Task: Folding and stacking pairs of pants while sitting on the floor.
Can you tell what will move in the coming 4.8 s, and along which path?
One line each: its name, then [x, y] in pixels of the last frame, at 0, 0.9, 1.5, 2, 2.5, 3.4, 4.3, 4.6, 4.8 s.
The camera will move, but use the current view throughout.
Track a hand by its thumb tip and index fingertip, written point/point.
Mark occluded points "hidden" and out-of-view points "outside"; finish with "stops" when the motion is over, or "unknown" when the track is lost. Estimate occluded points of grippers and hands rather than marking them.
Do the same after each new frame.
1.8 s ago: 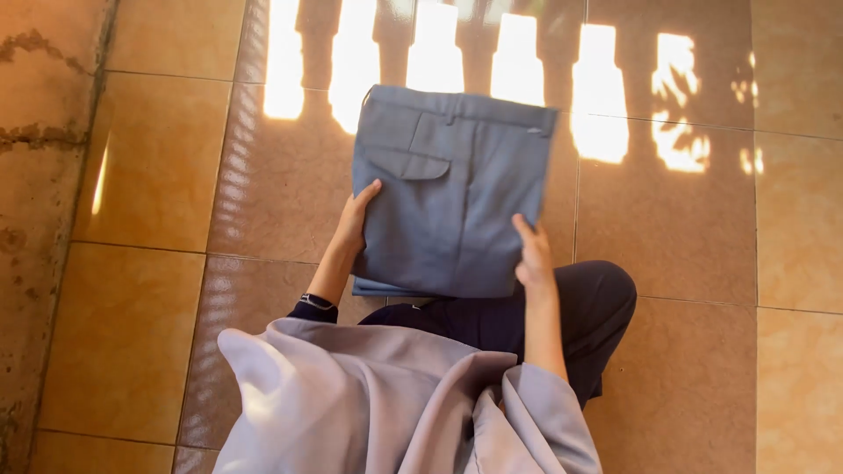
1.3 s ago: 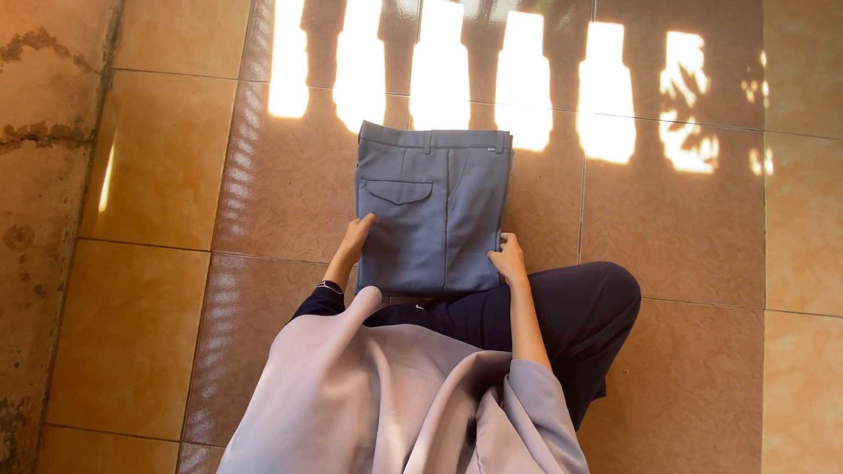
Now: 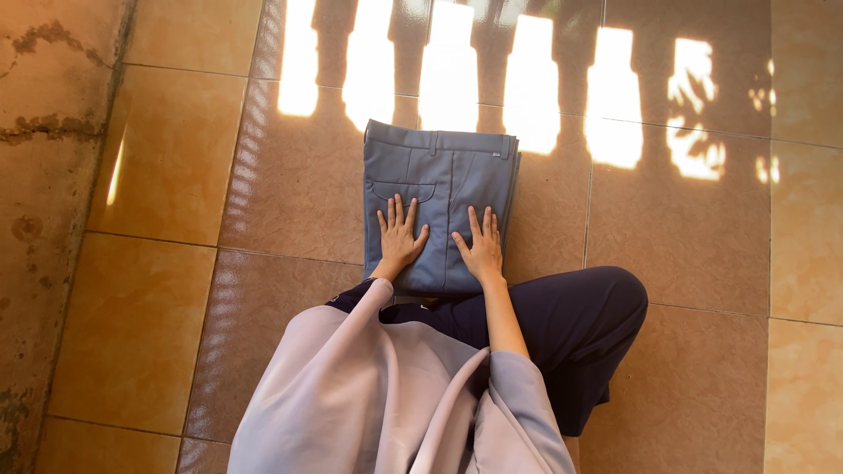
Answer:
left hand: [428, 227]/[415, 198] [529, 221]/[528, 186] [690, 347]/[723, 314] outside outside outside outside outside outside
right hand: [453, 233]/[471, 206] [548, 235]/[585, 212] [715, 380]/[771, 390] outside outside outside outside outside outside

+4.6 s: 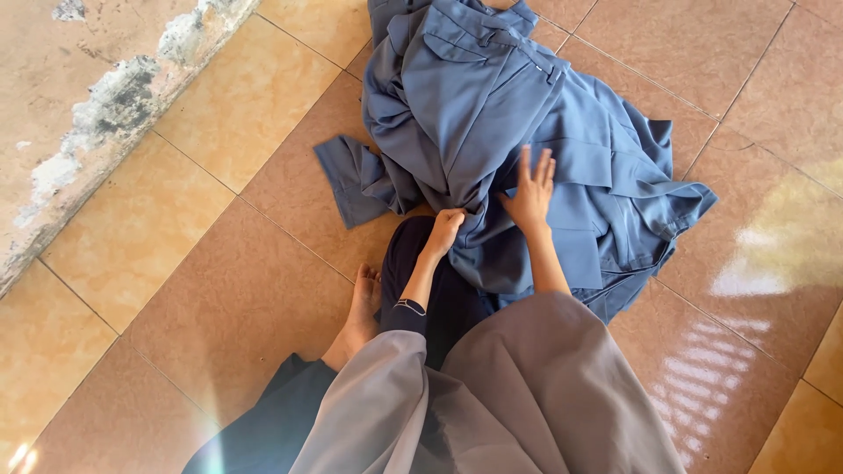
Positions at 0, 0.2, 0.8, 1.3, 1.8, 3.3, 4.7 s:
blue-gray pants: [468, 118] [475, 113] [461, 154] [497, 195] [405, 180] [252, 278] [277, 284]
left hand: [461, 218]/[468, 225] [477, 206]/[456, 189] [447, 208]/[447, 206] [464, 225]/[455, 210] [351, 254]/[329, 231] [269, 348]/[248, 346] [241, 360]/[252, 348]
right hand: [500, 195]/[527, 145] [501, 172]/[502, 168] [466, 255]/[498, 196] [494, 235]/[524, 187] [427, 237]/[423, 187] [275, 290]/[293, 273] [259, 272]/[291, 263]

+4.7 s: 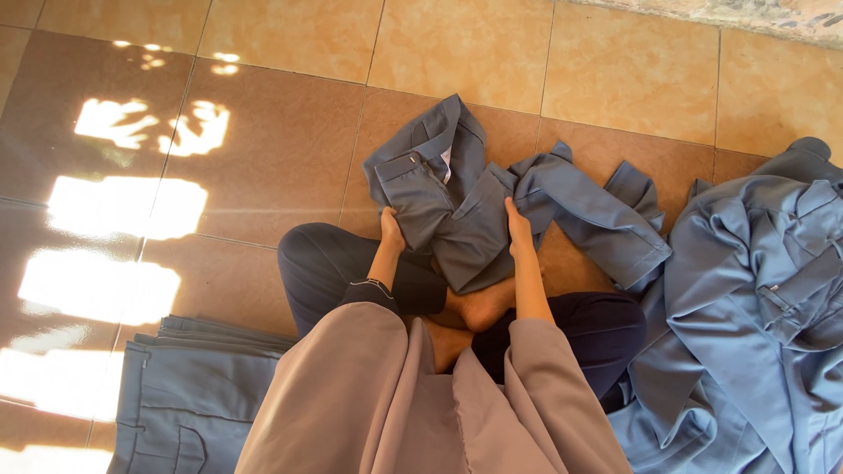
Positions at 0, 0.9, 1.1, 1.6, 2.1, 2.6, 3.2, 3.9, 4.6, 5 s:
blue-gray pants: [481, 204] [480, 198] [480, 202] [471, 208] [448, 207] [437, 201] [446, 193] [485, 141] [480, 172] [473, 180]
left hand: [398, 209]/[407, 209] [448, 191]/[446, 160] [447, 180]/[423, 189] [405, 140]/[409, 160] [380, 153]/[393, 154] [323, 134]/[338, 139] [308, 122]/[329, 132] [292, 155]/[294, 163] [475, 248]/[475, 221] [413, 173]/[412, 176]
right hand: [504, 193]/[511, 209] [447, 187]/[453, 176] [442, 211]/[434, 190] [468, 226]/[456, 218] [423, 267]/[436, 265] [448, 253]/[457, 240] [500, 226]/[509, 236] [571, 227]/[574, 218] [524, 227]/[524, 228] [552, 224]/[552, 224]

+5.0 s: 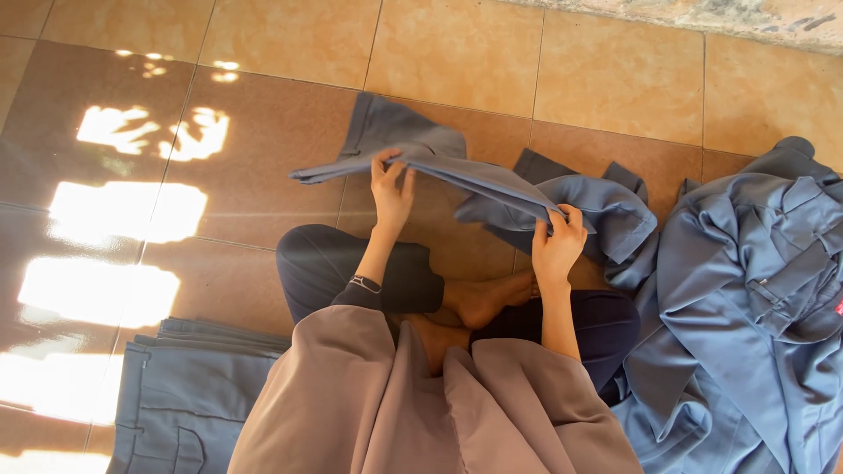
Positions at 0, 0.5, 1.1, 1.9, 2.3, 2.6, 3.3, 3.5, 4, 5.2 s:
blue-gray pants: [468, 174] [446, 166] [420, 176] [413, 172] [414, 189] [439, 174] [438, 160] [434, 155] [396, 149] [376, 145]
left hand: [410, 168]/[408, 171] [414, 135]/[376, 161] [364, 115]/[363, 99] [345, 111]/[343, 95] [325, 114]/[314, 110] [339, 104]/[327, 100] [352, 197]/[337, 175] [413, 227]/[396, 182] [355, 194]/[343, 169] [383, 218]/[375, 179]
right hand: [545, 216]/[545, 215] [532, 243]/[536, 240] [494, 261]/[489, 253] [492, 237]/[495, 230] [555, 229]/[553, 223] [608, 195]/[604, 174] [532, 235]/[540, 219] [532, 238]/[541, 216] [535, 238]/[544, 217] [547, 222]/[569, 219]

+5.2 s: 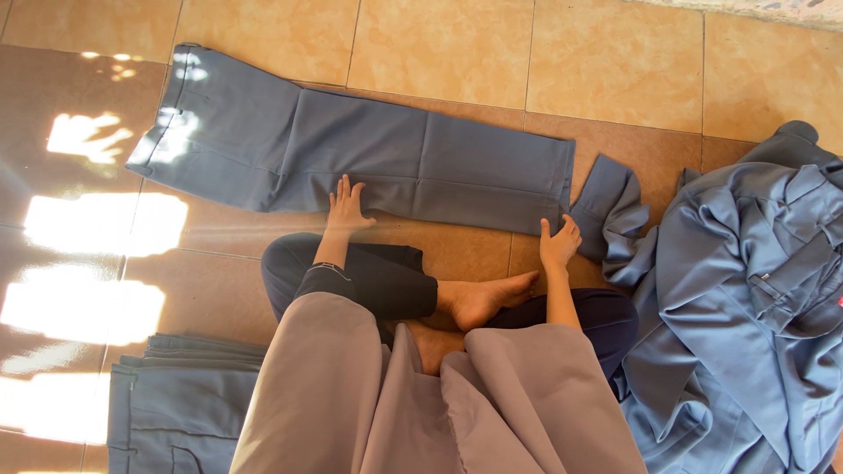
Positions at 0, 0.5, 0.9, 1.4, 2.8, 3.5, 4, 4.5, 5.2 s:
blue-gray pants: [362, 147] [360, 149] [360, 150] [361, 151] [368, 167] [353, 160] [342, 157] [321, 152] [328, 153]
left hand: [373, 222]/[363, 182] [368, 215]/[364, 212] [369, 207]/[368, 204] [370, 215]/[369, 208] [419, 228]/[412, 214] [454, 210]/[447, 206] [391, 192]/[386, 187] [318, 175]/[300, 165] [377, 198]/[342, 177]
right hand: [543, 221]/[566, 217] [533, 227]/[553, 227] [534, 231]/[556, 228] [563, 223]/[570, 226] [506, 231]/[510, 227] [449, 231]/[449, 222] [479, 232]/[499, 206] [452, 226]/[464, 213] [472, 214]/[468, 203]

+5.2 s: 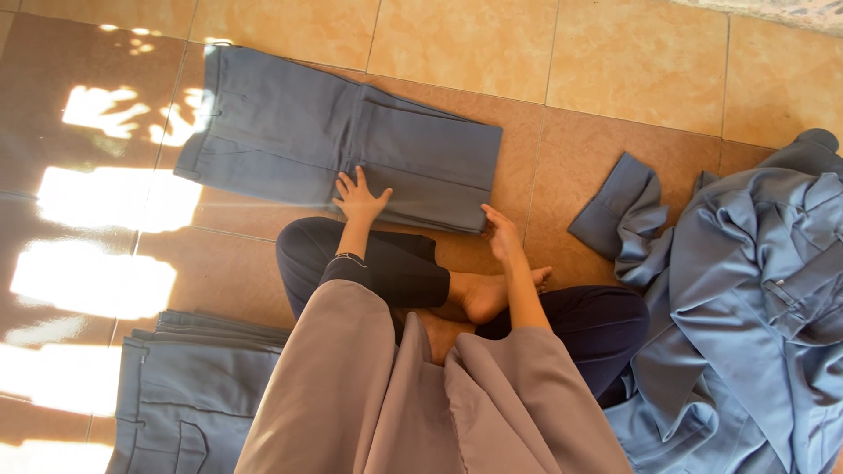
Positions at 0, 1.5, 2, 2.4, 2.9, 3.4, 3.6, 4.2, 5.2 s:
blue-gray pants: [345, 142] [450, 167] [440, 165] [440, 167] [428, 163] [414, 160] [414, 160] [438, 156] [476, 162]
left hand: [391, 190]/[357, 168] [403, 208]/[390, 175] [459, 191]/[451, 197] [454, 202]/[447, 201] [384, 180]/[378, 178] [364, 175]/[336, 166] [434, 236]/[423, 184] [394, 191]/[406, 164] [422, 215]/[419, 185]
right hand: [486, 212]/[483, 200] [487, 214]/[490, 208] [461, 217]/[461, 208] [465, 224]/[492, 197] [494, 220]/[538, 199] [466, 220]/[473, 200] [468, 220]/[468, 205] [453, 237]/[457, 230] [469, 240]/[481, 229]

